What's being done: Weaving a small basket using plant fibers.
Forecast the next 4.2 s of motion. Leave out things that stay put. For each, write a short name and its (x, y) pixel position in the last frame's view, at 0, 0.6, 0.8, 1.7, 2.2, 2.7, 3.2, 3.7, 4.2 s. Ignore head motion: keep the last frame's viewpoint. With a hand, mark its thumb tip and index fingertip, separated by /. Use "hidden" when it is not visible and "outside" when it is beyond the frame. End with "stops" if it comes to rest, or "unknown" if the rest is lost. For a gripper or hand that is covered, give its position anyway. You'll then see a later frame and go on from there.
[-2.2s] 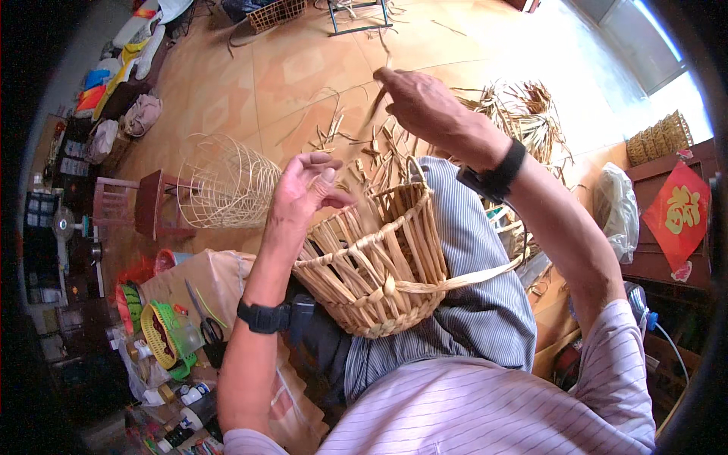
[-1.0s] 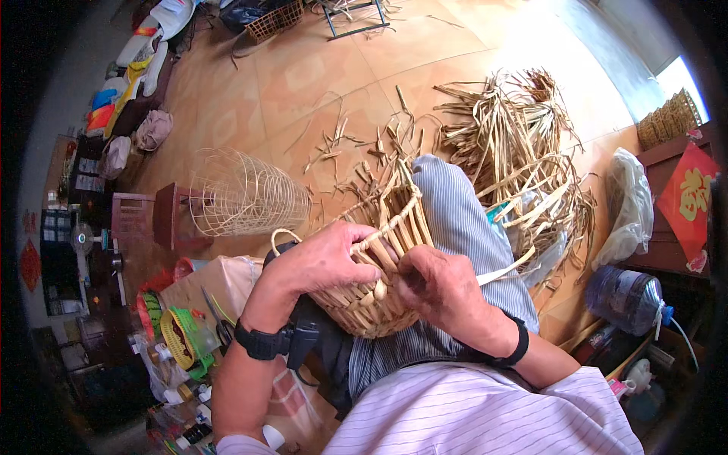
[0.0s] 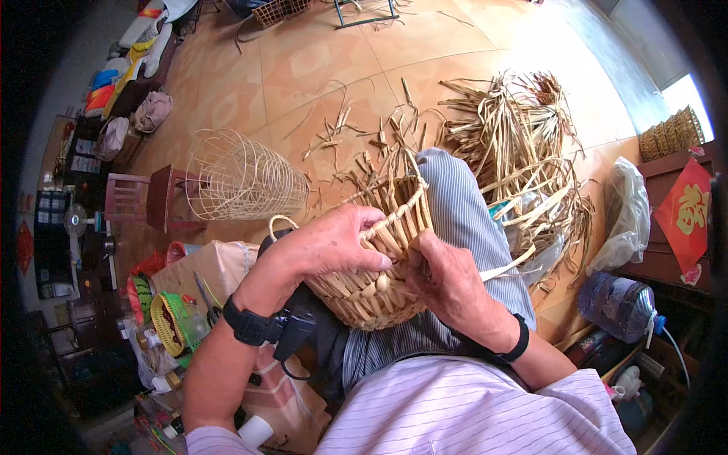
dried plant fiber strand: (394, 193) hidden hidden hidden (414, 276) (434, 303) (466, 258) (458, 238) (458, 238)
dried plant fiber strand: (500, 270) (500, 270) (500, 270) (500, 270) (500, 270) (500, 270) (500, 270) (436, 281) (437, 275)
right hand: (408, 275)/(419, 258) (408, 283)/(401, 259) (407, 277)/(408, 260) (419, 291)/(421, 277) (424, 290)/(425, 279) (483, 357)/(458, 347) (489, 280)/(501, 258) (428, 290)/(427, 280) (434, 284)/(434, 277)

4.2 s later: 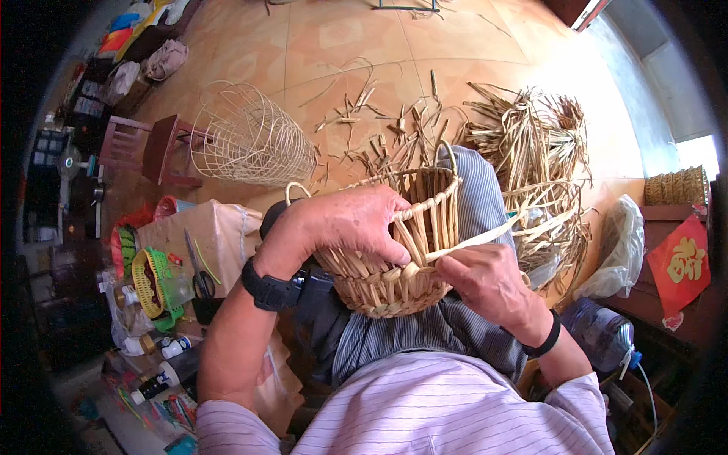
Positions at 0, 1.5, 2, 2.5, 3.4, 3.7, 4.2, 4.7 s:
dried plant fiber strand: (483, 238) (450, 264) (444, 265) (443, 263) (444, 259) (442, 259) (443, 258) (490, 238)
dried plant fiber strand: (455, 273) (472, 298) (472, 298) (472, 298) (472, 298) (472, 298) (472, 298) (454, 274)
left hand: (403, 267)/(409, 245) (396, 269)/(401, 255) (399, 264)/(404, 250) (403, 260)/(399, 246) (375, 269)/(395, 260) stops
right hand: (447, 282)/(449, 274) (443, 278)/(452, 261) (443, 282)/(451, 264) (450, 279)/(455, 264) (449, 272)/(445, 258) (449, 272)/(443, 257) (452, 272)/(445, 257) (442, 292)/(444, 278)

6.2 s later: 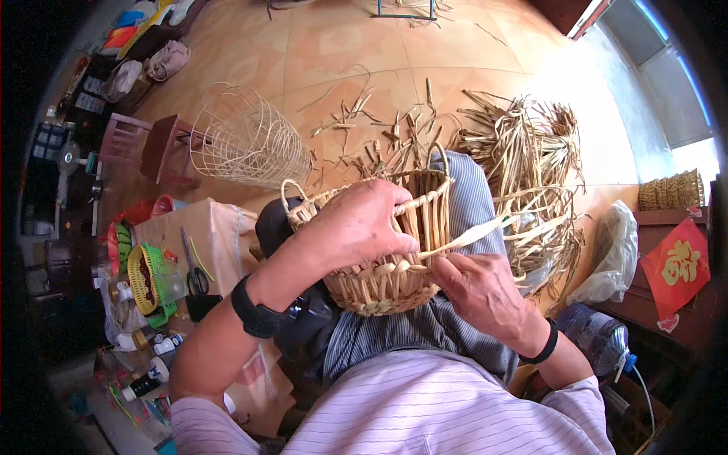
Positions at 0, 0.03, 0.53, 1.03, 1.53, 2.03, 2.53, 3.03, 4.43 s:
dried plant fiber strand: (478, 233) (478, 233) (478, 233) (478, 233) (478, 233) (482, 255) (487, 278) (496, 275) (496, 275)
dried plant fiber strand: (444, 270) (445, 270) (446, 274) (441, 296) (427, 275) (431, 272) (435, 279) (421, 266) (411, 268)
left hand: (411, 247)/(402, 227) (412, 246)/(403, 227) (410, 252)/(401, 236) (391, 269)/(389, 247) (405, 260)/(406, 245) (409, 262)/(408, 243) (401, 264)/(407, 248) (406, 259)/(394, 251) (393, 275)/(408, 266)
right hand: (445, 281)/(444, 271) (445, 282)/(445, 273) (443, 287)/(453, 279) (427, 304)/(437, 299) (421, 282)/(415, 267) (431, 283)/(416, 271) (423, 299)/(431, 293) (423, 280)/(411, 259) (412, 289)/(405, 266)

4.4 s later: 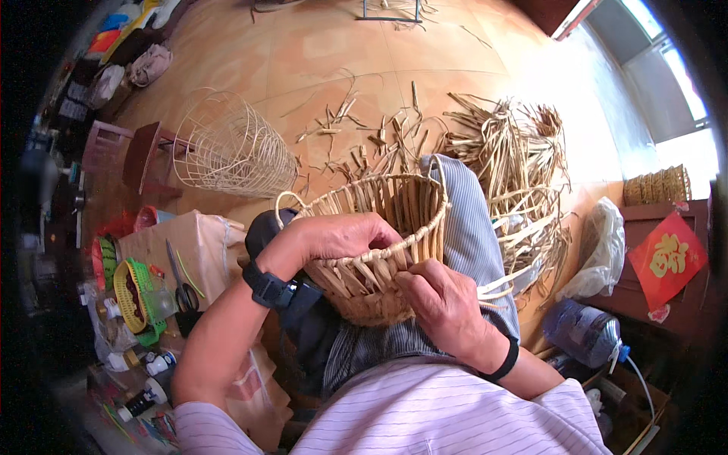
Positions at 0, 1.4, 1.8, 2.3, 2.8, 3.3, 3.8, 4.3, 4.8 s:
dried plant fiber strand: (407, 279) (411, 293) (393, 235) (355, 195) (339, 182) (345, 132) (409, 194) stops
left hand: (390, 287)/(403, 276) (380, 275)/(387, 267) (368, 252)/(376, 247) (358, 215)/(362, 198) (356, 191)/(357, 194) (358, 186)/(358, 202) (401, 277)/(381, 248) (400, 282)/(384, 260) (393, 275)/(379, 242)
right hand: (410, 300)/(402, 278) (418, 326)/(413, 296) (414, 237)/(423, 224) (373, 207)/(379, 198) (352, 179)/(348, 189) (379, 70)/(367, 46) (417, 295)/(427, 278) (406, 293)/(414, 278) (413, 284)/(415, 276)

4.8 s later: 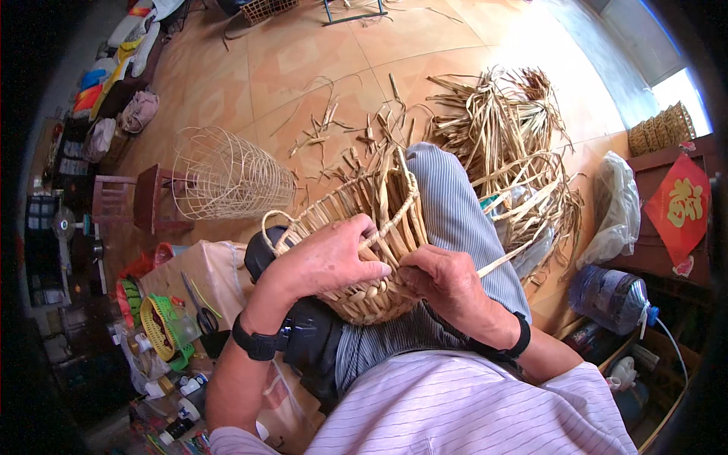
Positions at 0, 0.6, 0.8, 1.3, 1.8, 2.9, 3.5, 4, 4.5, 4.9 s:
dried plant fiber strand: (498, 263) (498, 263) (498, 263) (498, 263) (498, 263) (498, 263) (498, 263) (498, 263) (498, 263) (484, 285)
dried plant fiber strand: (383, 188) (380, 195) (374, 204) (381, 216) (412, 260) (502, 266) (492, 235) (496, 237) (490, 223) (466, 240)
left hand: (383, 271)/(368, 240) (381, 275)/(381, 262) (378, 282)/(388, 271) (387, 280)/(387, 259) (382, 280)/(381, 258) (378, 284)/(383, 271) (376, 282)/(385, 269) (373, 282)/(383, 269) (373, 285)/(384, 267) (373, 289)/(383, 272)
right hand: (406, 277)/(406, 269) (408, 279)/(407, 260) (414, 280)/(400, 255) (412, 281)/(409, 264) (420, 286)/(425, 271) (573, 239)/(607, 229) (417, 275)/(419, 262) (437, 273)/(438, 265) (421, 271)/(426, 262) (416, 316)/(429, 305)

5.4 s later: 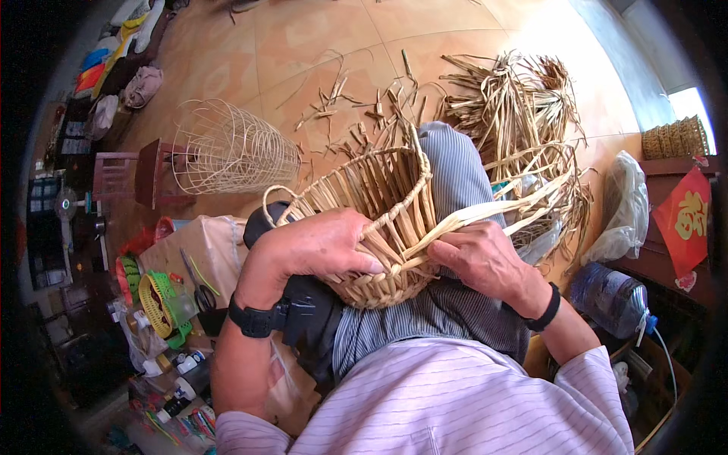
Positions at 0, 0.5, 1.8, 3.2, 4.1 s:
small woven basket with handles: (364, 229) (364, 232) (350, 234) (333, 241) (333, 241)
dried plant fiber strand: (472, 233) (460, 218) (451, 235) hidden hidden
dried plant fiber strand: (478, 213) (472, 203) (469, 198) hidden hidden
black remote control: hidden (221, 356) (221, 356) (243, 349) (226, 359)
left hand: (375, 272)/(380, 257) (370, 243)/(366, 228) (357, 199)/(356, 180) (249, 334)/(244, 344) (223, 341)/(231, 331)
right hand: (440, 264)/(441, 257) (437, 256)/(442, 241) (392, 238)/(378, 225) (430, 116)/(431, 115) (397, 122)/(402, 119)

